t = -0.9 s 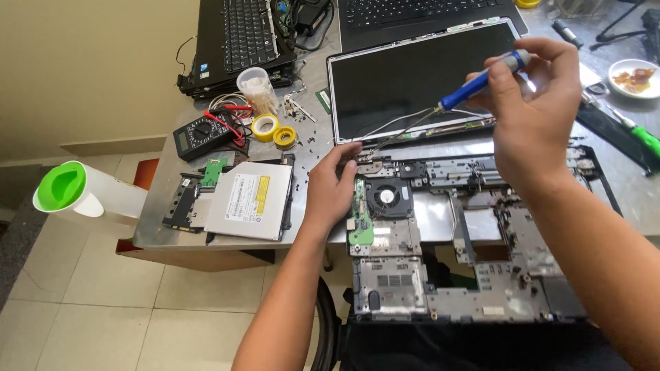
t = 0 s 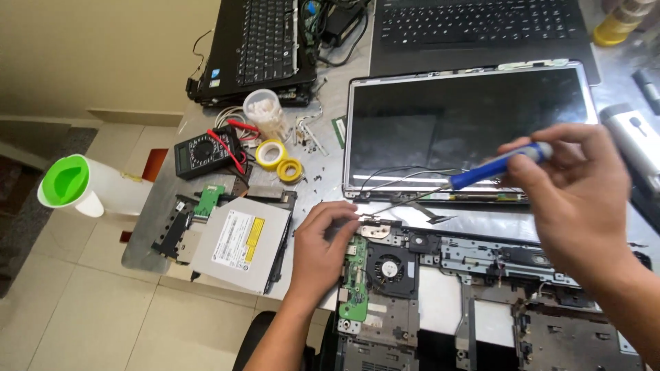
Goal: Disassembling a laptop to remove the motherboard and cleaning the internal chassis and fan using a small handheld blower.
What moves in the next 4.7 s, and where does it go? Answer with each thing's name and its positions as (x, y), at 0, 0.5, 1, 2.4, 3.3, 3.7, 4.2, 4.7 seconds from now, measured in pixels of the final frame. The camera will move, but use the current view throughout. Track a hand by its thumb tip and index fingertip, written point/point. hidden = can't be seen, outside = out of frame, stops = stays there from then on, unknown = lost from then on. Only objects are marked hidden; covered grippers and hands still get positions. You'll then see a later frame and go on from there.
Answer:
blue-handled screwdriver: (469, 178) outside outside hidden hidden hidden hidden hidden
detached laptop screen panel: (466, 132) (466, 132) (466, 132) outside (204, 21) (221, 14) (245, 12) (247, 32)
left hand: (356, 221)/(358, 217) (339, 221)/(345, 211) (348, 176)/(340, 156) (263, 31)/(224, 3) (193, 67)/(141, 77) (216, 54)/(174, 76) (221, 22)/(224, 49) (78, 32)/(44, 3)
right hand: (517, 162)/(540, 143) outside outside outside (524, 58)/(521, 42) (523, 65)/(520, 53) (534, 76)/(528, 61) unknown

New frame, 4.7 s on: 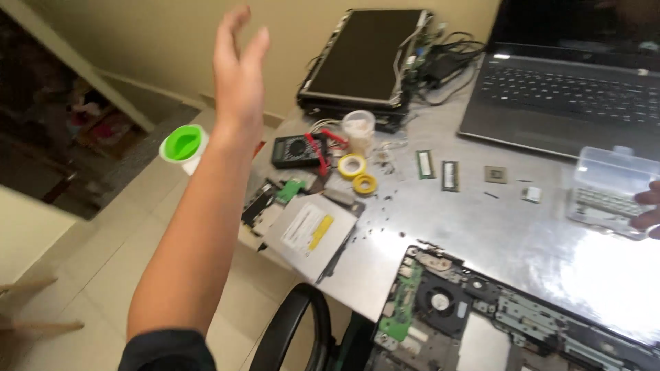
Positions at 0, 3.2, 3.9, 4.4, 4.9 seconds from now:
green laptop motherboard: outside outside (609, 345) (424, 258) (306, 204)
laptop bottom chassis with fan: (505, 335) hidden (557, 346) stops

